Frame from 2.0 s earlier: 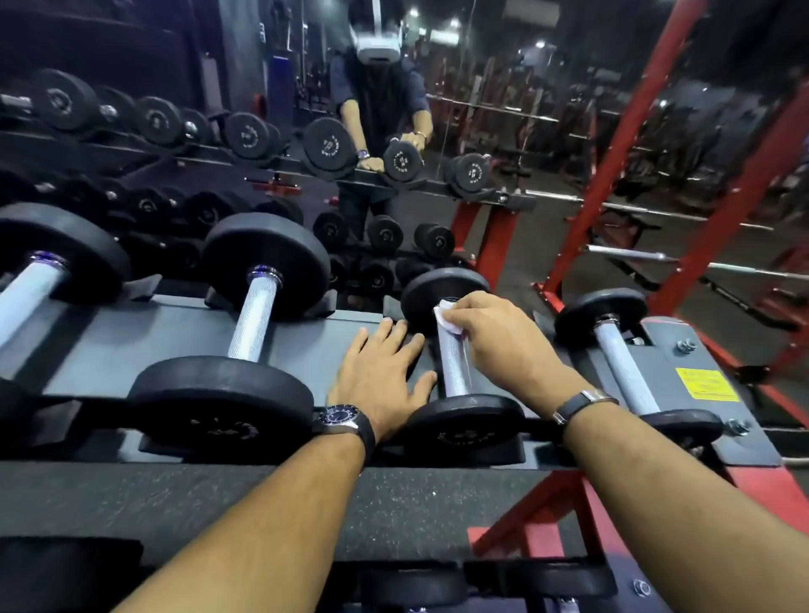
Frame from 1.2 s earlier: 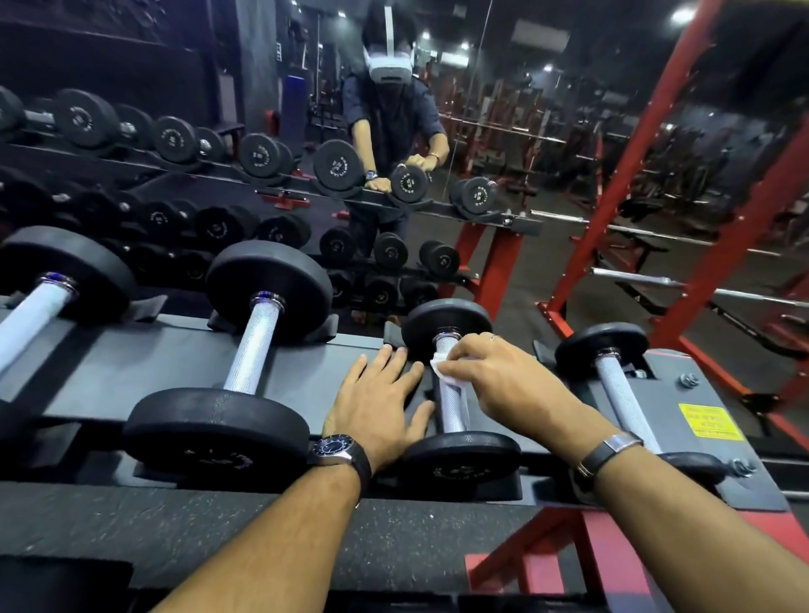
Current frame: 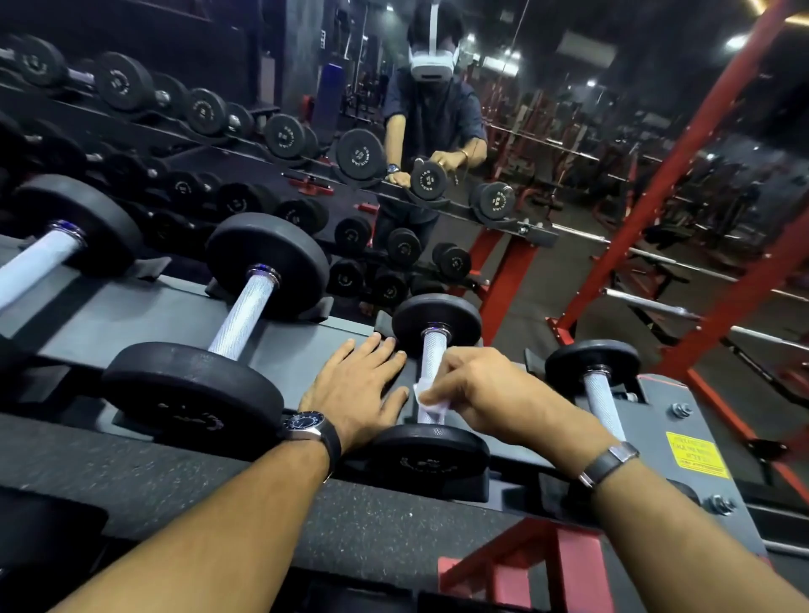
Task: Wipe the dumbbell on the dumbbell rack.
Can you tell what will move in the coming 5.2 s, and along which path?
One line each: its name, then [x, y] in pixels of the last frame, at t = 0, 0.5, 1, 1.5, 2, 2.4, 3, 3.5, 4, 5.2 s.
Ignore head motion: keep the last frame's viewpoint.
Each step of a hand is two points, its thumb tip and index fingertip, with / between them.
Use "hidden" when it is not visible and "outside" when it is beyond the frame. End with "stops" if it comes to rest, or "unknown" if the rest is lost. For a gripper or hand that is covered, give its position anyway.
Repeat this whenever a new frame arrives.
small white wipe: [429, 399] [438, 339] [459, 381] [449, 350] [452, 360] [451, 375] [449, 410] [448, 394] [446, 367] [441, 382]
left hand: [405, 387]/[402, 349] [406, 387]/[401, 349] [403, 388]/[400, 351] [404, 390]/[399, 352] [405, 389]/[401, 350] [401, 394]/[395, 363] [402, 392]/[398, 359] [401, 395]/[395, 365] [401, 386]/[399, 354] [395, 386]/[399, 355]
right hand: [439, 401]/[424, 405] [444, 345]/[443, 352] [463, 396]/[448, 382] [447, 351]/[442, 339] [450, 368]/[445, 349] [447, 377]/[442, 366] [446, 408]/[449, 413] [441, 399]/[442, 399] [439, 387]/[423, 373] [443, 402]/[421, 378]

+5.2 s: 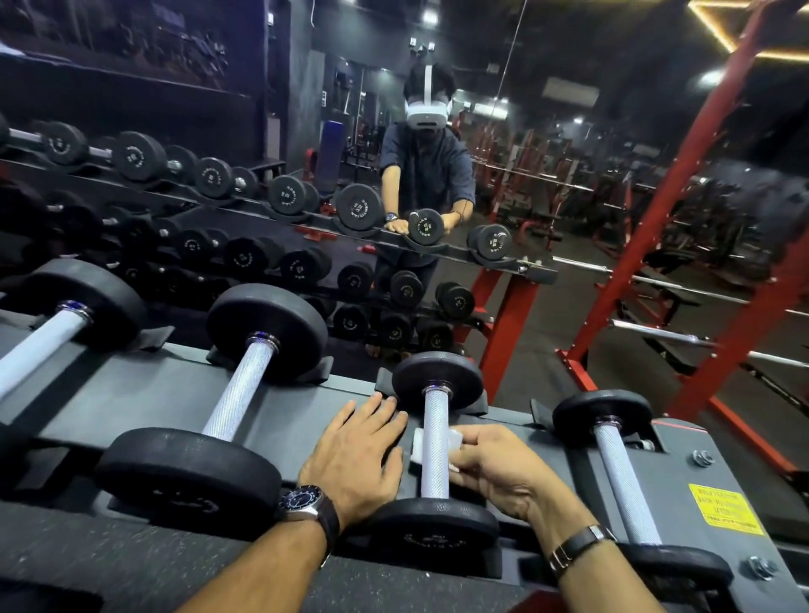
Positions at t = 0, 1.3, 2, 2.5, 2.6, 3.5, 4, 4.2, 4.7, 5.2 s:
small white wipe: [445, 444] [407, 416] [410, 430] [412, 424] [411, 473] [586, 459] [711, 475] [701, 460] [617, 463] [607, 457]
left hand: [397, 450]/[401, 414] [395, 446]/[400, 419] [393, 449]/[395, 429] [395, 448]/[399, 427] [393, 447]/[398, 423] [457, 420]/[445, 395] [599, 488]/[577, 461] [572, 495]/[549, 464] [571, 488]/[552, 439] [565, 491]/[547, 448]
right hand: [448, 465]/[424, 441] [417, 430]/[418, 434] [425, 436]/[424, 444] [424, 424]/[426, 430] [429, 461]/[435, 468] [604, 466]/[577, 459] [709, 473]/[741, 499] [684, 463]/[702, 473] [664, 477]/[620, 457] [644, 470]/[612, 456]

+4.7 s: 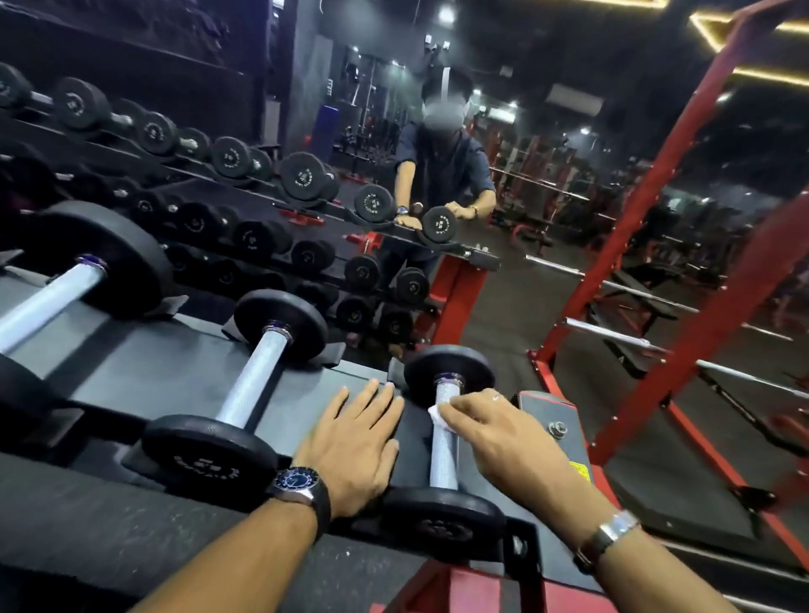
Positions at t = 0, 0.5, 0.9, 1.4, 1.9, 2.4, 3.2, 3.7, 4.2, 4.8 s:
small white wipe: [439, 416] [429, 409] [434, 426] [427, 444] [435, 472] [436, 467] [452, 397] [462, 417] [462, 439] [467, 429]
right hand: [476, 430]/[447, 412] [456, 421]/[437, 410] [463, 419]/[439, 417] [452, 435]/[434, 437] [471, 468]/[440, 474] [460, 463]/[428, 469] [465, 411]/[450, 392] [459, 428]/[448, 425] [461, 462]/[455, 459] [462, 453]/[460, 445]

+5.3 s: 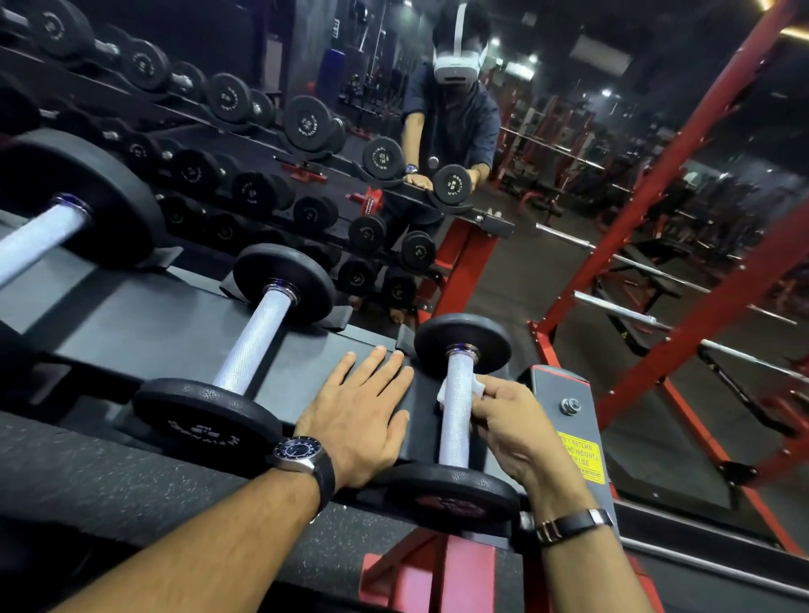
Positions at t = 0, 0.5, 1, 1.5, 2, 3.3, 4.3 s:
small white wipe: [470, 391] [473, 386] [474, 411] [446, 390] [493, 384] [433, 450] [464, 405]
right hand: [460, 410]/[442, 405] [465, 411]/[446, 392] [461, 435]/[442, 420] [453, 414]/[437, 396] [523, 396]/[500, 397] [432, 422]/[428, 420] [493, 410]/[482, 387]

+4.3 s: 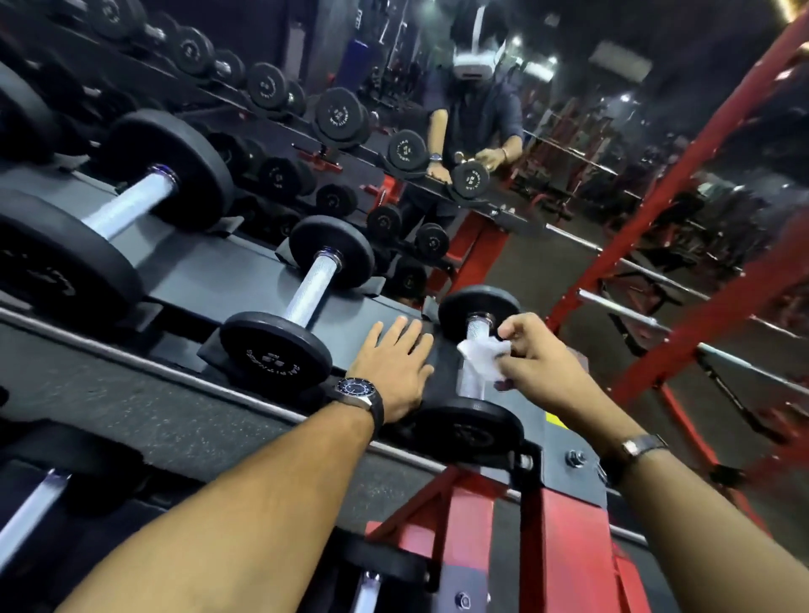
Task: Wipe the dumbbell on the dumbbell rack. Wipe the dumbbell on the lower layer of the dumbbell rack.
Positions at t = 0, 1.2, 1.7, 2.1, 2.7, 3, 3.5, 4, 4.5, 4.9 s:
small white wipe: [483, 356] outside outside outside [383, 603] outside [365, 604] outside outside outside
left hand: [427, 361]/[427, 329] outside/[348, 540] outside outside/[299, 594] [315, 612]/[304, 552] [315, 612]/[302, 554] outside/[303, 553] outside/[305, 554] stops
right hand: [506, 362]/[499, 341] outside outside outside [387, 611]/[383, 597] outside/[367, 608] outside/[359, 602] outside outside outside

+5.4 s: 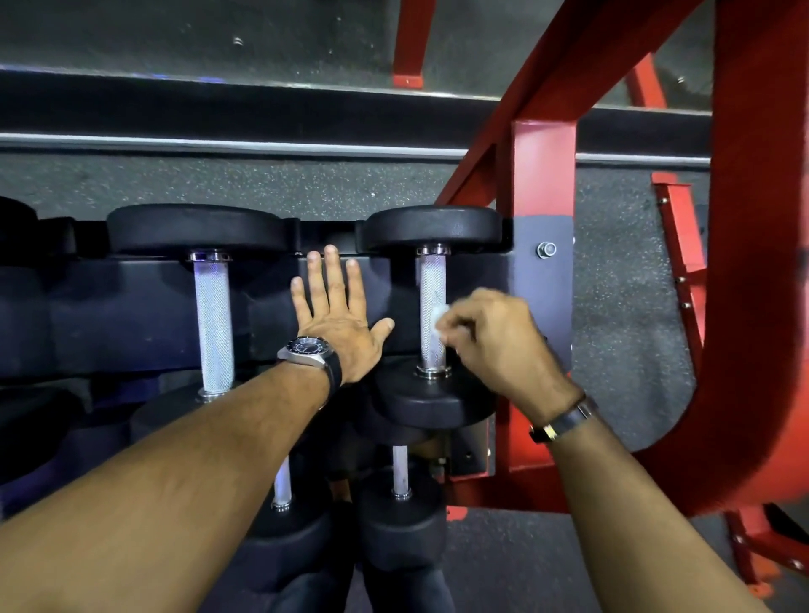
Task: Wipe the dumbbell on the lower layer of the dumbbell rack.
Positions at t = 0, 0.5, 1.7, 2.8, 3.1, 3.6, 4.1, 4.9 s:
small white wipe: [440, 319] [444, 344] [451, 335] [416, 292] [414, 280] [434, 314] [435, 313] hidden
right hand: [451, 332]/[438, 334] [443, 351]/[439, 346] [462, 336]/[437, 309] [438, 312]/[417, 295] [444, 308]/[419, 281] [452, 325]/[423, 306] [457, 323]/[434, 313] [425, 308]/[415, 292]

